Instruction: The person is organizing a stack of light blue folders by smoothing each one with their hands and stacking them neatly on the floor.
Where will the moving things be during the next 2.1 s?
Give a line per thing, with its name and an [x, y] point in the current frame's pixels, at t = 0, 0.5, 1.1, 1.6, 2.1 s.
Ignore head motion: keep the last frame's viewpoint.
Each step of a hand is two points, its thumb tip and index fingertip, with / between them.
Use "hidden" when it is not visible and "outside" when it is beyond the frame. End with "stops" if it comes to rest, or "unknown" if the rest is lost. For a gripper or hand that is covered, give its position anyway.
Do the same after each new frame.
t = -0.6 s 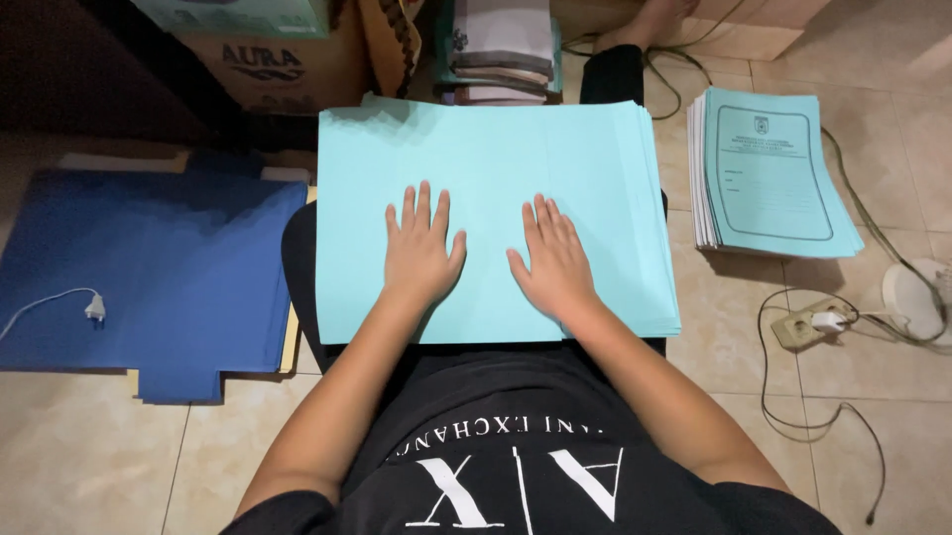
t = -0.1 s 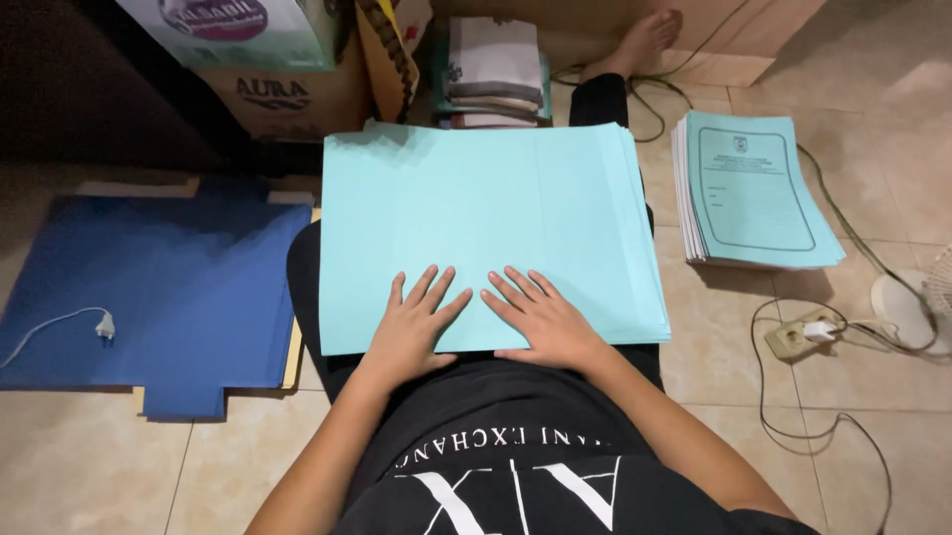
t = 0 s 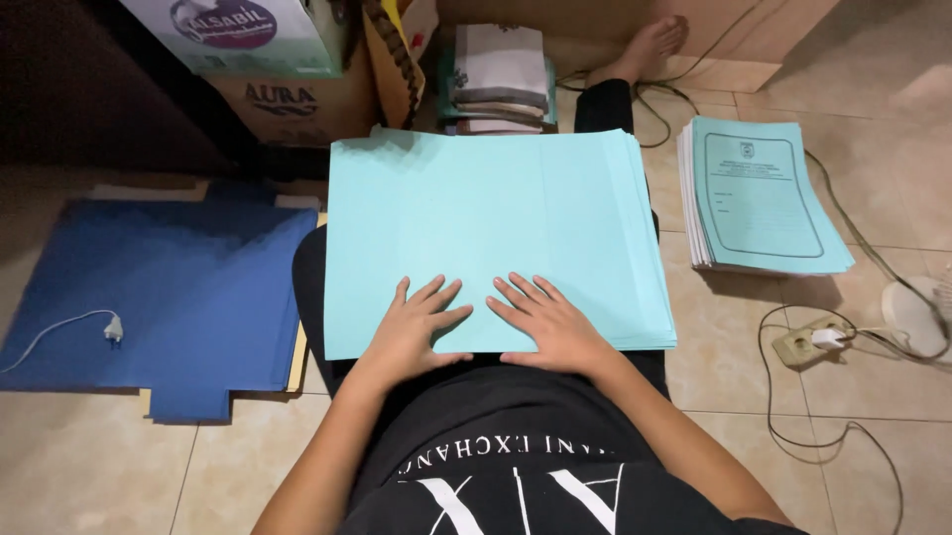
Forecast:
light blue paper folder: [476, 244] [455, 245] [459, 238] [451, 242] [444, 238]
left hand: [465, 363]/[471, 310] [514, 350]/[513, 295] [467, 241]/[430, 212] [447, 158]/[417, 135] [459, 179]/[445, 148]
right hand: [499, 361]/[486, 300] [540, 333]/[550, 270] [515, 274]/[538, 234] [543, 214]/[567, 178] [471, 176]/[465, 149]

